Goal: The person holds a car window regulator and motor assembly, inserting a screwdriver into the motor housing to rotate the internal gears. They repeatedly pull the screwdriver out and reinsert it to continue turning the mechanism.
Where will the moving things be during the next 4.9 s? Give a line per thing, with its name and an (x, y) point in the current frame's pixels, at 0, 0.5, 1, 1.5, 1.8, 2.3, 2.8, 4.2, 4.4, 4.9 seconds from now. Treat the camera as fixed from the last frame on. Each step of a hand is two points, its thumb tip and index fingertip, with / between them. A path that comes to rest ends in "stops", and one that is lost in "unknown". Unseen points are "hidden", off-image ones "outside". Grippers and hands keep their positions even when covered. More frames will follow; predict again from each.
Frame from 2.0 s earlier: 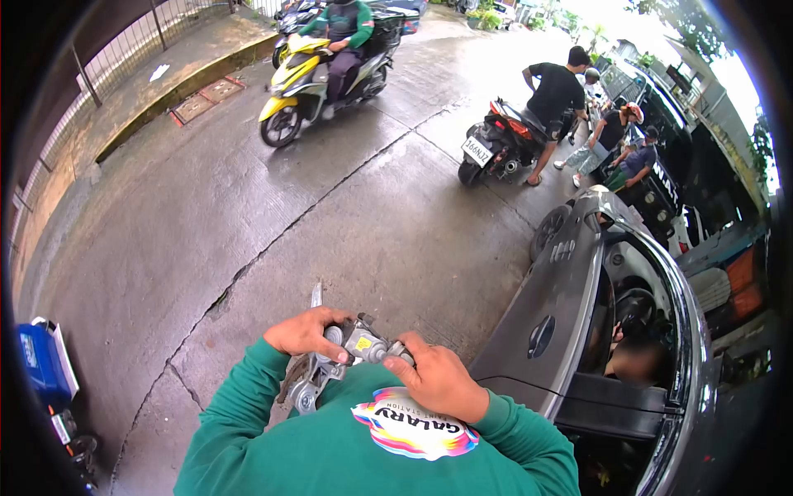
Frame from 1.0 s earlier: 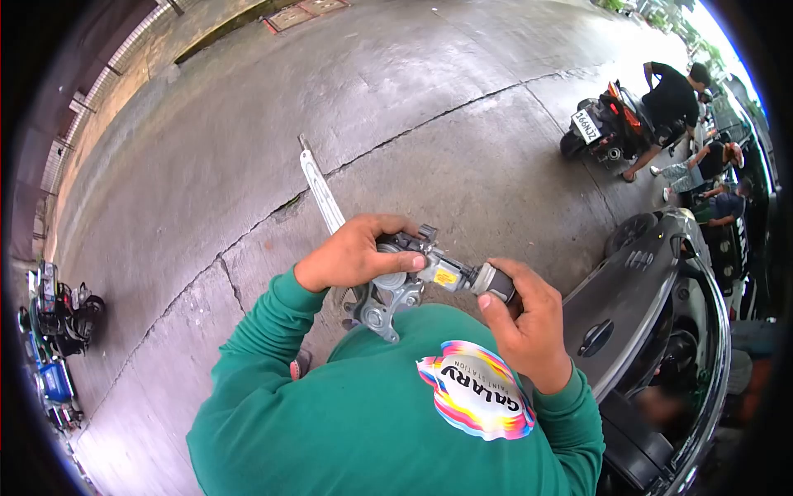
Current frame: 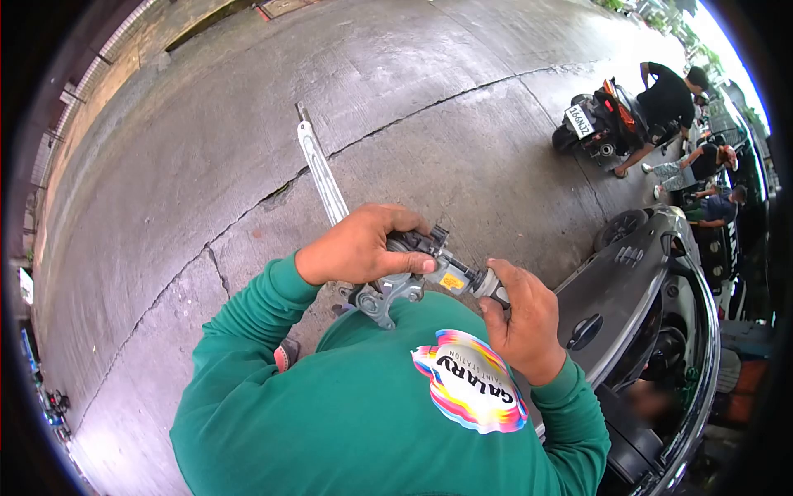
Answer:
metal window regulator and motor assembly: (392, 273) (392, 276) (387, 276) (384, 276) (382, 274) (380, 274) (364, 293) (276, 349) (282, 341) (289, 332)
stubby black and gray screwdriver: (488, 284) (488, 287) (480, 284) (479, 276) (474, 272) (469, 278) (452, 278) (310, 310) (324, 311) (331, 319)
left hand: (430, 268)/(424, 233) (431, 272)/(427, 238) (429, 269)/(425, 241) (426, 262)/(422, 237) (422, 259)/(418, 235) (421, 256)/(416, 232) (400, 269)/(395, 247) (286, 309)/(300, 315) (300, 305)/(305, 313) (310, 306)/(308, 315)
right hand: (486, 291)/(492, 257) (471, 301)/(472, 267) (465, 294)/(469, 264) (467, 282)/(476, 250) (461, 276)/(467, 256) (462, 284)/(464, 258) (442, 293)/(441, 264) (306, 315)/(307, 304) (316, 313)/(323, 301) (331, 321)/(336, 312)

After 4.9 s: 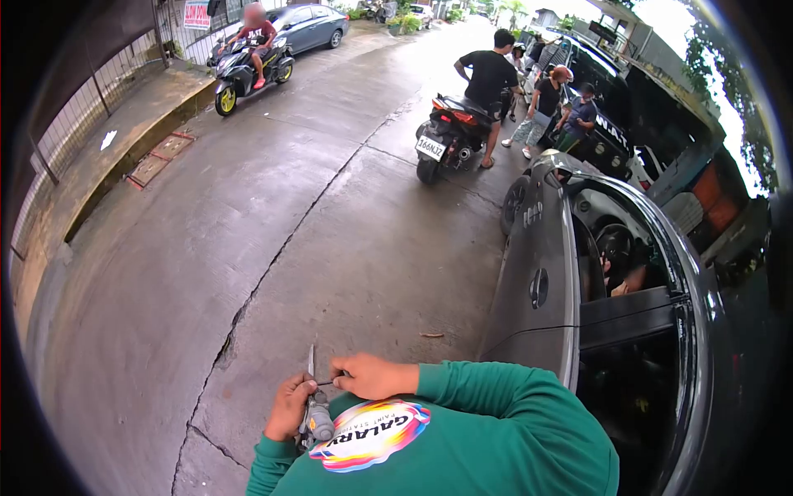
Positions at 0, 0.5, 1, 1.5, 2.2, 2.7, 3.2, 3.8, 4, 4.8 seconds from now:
metal window regulator and motor assembly: (310, 412) (306, 415) (312, 416) (314, 416) (317, 419) (315, 423) (309, 421) (299, 428) (298, 429) (286, 425)
stubby black and gray screwdriver: (335, 381) (329, 380) (331, 384) (333, 388) (333, 392) (341, 397) (337, 387) (327, 384) (327, 384) (314, 408)
left hand: (313, 381)/(316, 389) (307, 382)/(311, 392) (315, 383)/(317, 395) (317, 386)/(319, 396) (322, 390)/(324, 399) (316, 393)/(321, 399) (309, 387)/(314, 401) (302, 391)/(310, 399) (300, 391)/(308, 398) (278, 385)/(294, 398)
right hand: (336, 381)/(335, 374) (333, 383)/(334, 378) (333, 385)/(335, 380) (334, 386)/(337, 384) (336, 391)/(333, 388) (337, 389)/(334, 393) (335, 391)/(322, 374) (329, 380)/(318, 375) (329, 381)/(317, 375) (325, 414)/(298, 396)

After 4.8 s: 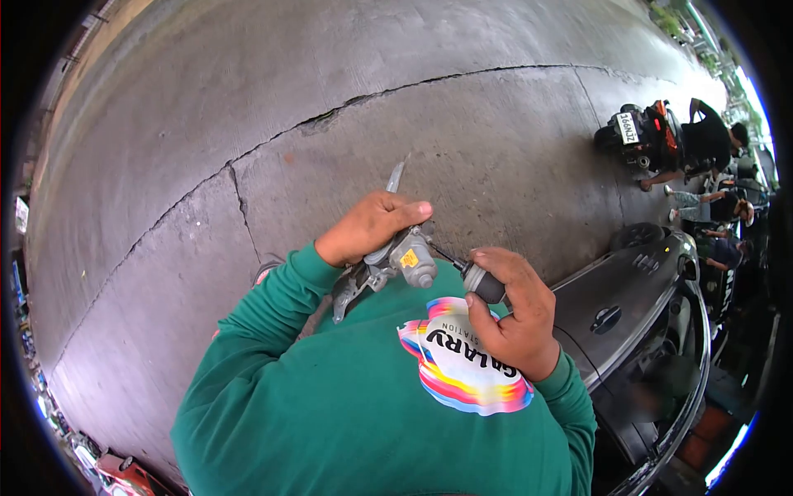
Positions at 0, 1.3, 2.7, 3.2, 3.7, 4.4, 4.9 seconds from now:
metal window regulator and motor assembly: (384, 254) (384, 251) (404, 238) stops
stubby black and gray screwdriver: (478, 280) (464, 266) (480, 254) (497, 250) (490, 253) (498, 248) (486, 256)
left hand: (423, 205)/(419, 230) (430, 202)/(410, 224) (433, 185)/(403, 209) (439, 187)/(415, 215) (433, 184)/(421, 217) (429, 178)/(420, 212) (436, 181)/(423, 216)
right hand: (476, 293)/(481, 253) (453, 274)/(464, 243) (473, 272)/(497, 251) (486, 271)/(500, 234) (481, 281)/(491, 241) stops

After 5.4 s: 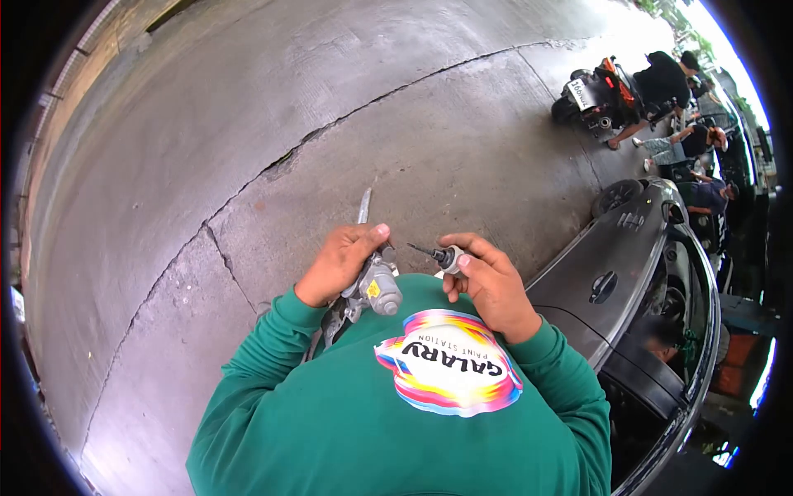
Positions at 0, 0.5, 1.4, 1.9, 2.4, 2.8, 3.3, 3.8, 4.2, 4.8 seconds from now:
metal window regulator and motor assembly: (361, 283) (371, 294) (386, 304) (383, 308) (359, 300) (339, 286) (341, 290) (342, 278) (341, 271) (339, 256)
stubby black and gray screwdriver: (450, 258) (441, 273) (431, 273) (431, 278) (434, 267) (435, 301) (422, 289) (428, 279) (431, 262) (431, 217)
left hand: (384, 224)/(389, 252) (403, 249)/(399, 257) (415, 264)/(407, 278) (414, 270)/(406, 281) (385, 249)/(380, 266) (358, 225)/(358, 250) (359, 227)/(355, 249) (358, 212)/(356, 237) (357, 202)/(348, 230) (343, 185)/(337, 212)
right hand: (461, 254)/(441, 244) (439, 271)/(432, 261) (439, 274)/(438, 266) (437, 276)/(435, 275) (441, 270)/(428, 254) (446, 317)/(437, 278) (433, 303)/(425, 265) (431, 299)/(431, 258) (431, 283)/(438, 248) (430, 218)/(433, 199)

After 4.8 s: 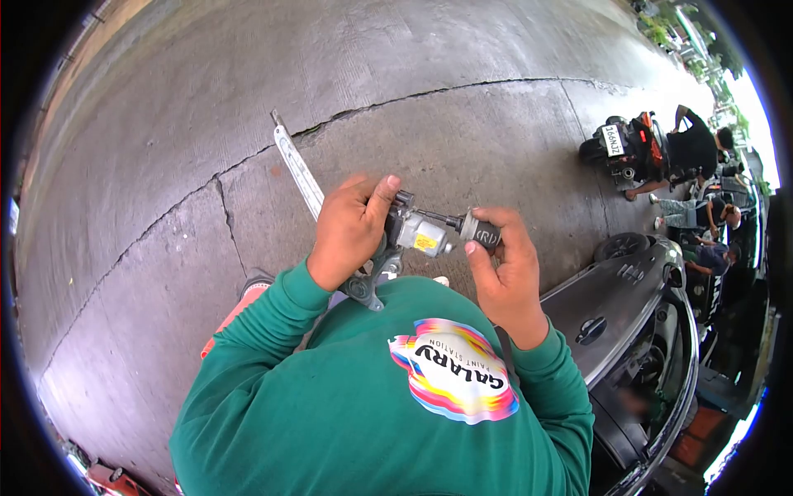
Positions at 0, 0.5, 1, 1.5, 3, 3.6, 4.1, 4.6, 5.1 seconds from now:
metal window regulator and motor assembly: (372, 244) (348, 266) (357, 273) (390, 284) (375, 270) (362, 265) (358, 266) (354, 267) (353, 270)
stubby black and gray screwdriver: (473, 228) (455, 236) (457, 241) (462, 246) (451, 253) (439, 244) (437, 241) (445, 238) (425, 232)
left hand: (395, 174)/(378, 199) (369, 265)/(388, 223) (383, 270)/(402, 219) (408, 284)/(423, 236) (404, 267)/(420, 237) (393, 261)/(407, 233) (387, 261)/(407, 225) (383, 259)/(399, 218) (378, 259)/(385, 217)
right hand: (474, 228)/(479, 211) (459, 236)/(459, 219) (462, 227)/(456, 227) (460, 252)/(457, 231) (438, 243)/(445, 249) (431, 237)/(434, 238) (421, 228)/(425, 233) (408, 225)/(411, 233) (392, 216)/(397, 227)

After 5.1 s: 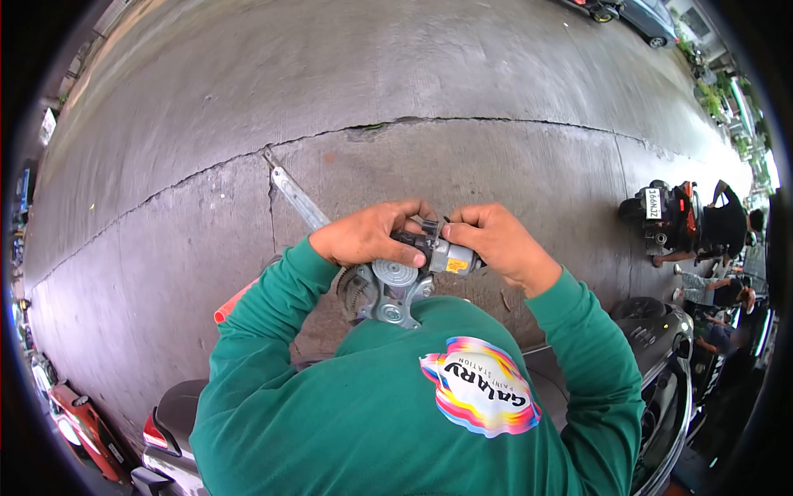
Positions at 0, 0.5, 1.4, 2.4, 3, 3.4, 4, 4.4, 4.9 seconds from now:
metal window regulator and motor assembly: (394, 268) (390, 266) (391, 265) (401, 266) (396, 259) (399, 258) (395, 260) (392, 253) (391, 246)
stubby black and gray screwdriver: (471, 249) (478, 243) (483, 246) hidden hidden hidden hidden (455, 243) (475, 235)
left hand: (422, 264)/(436, 225) (419, 259)/(434, 229) (420, 221)/(431, 230) (429, 218)/(434, 231) (422, 198)/(430, 210) (422, 213)/(440, 210) (421, 217)/(437, 218) (415, 198)/(427, 212) (417, 222)/(422, 228)
right hand: (444, 226)/(445, 238) (454, 228)/(451, 231) (471, 249)/(472, 244) (474, 258)/(476, 245) (470, 249)/(475, 240) (460, 255)/(462, 247) (466, 247)/(469, 238) (460, 246)/(473, 215) (469, 232)/(476, 211)

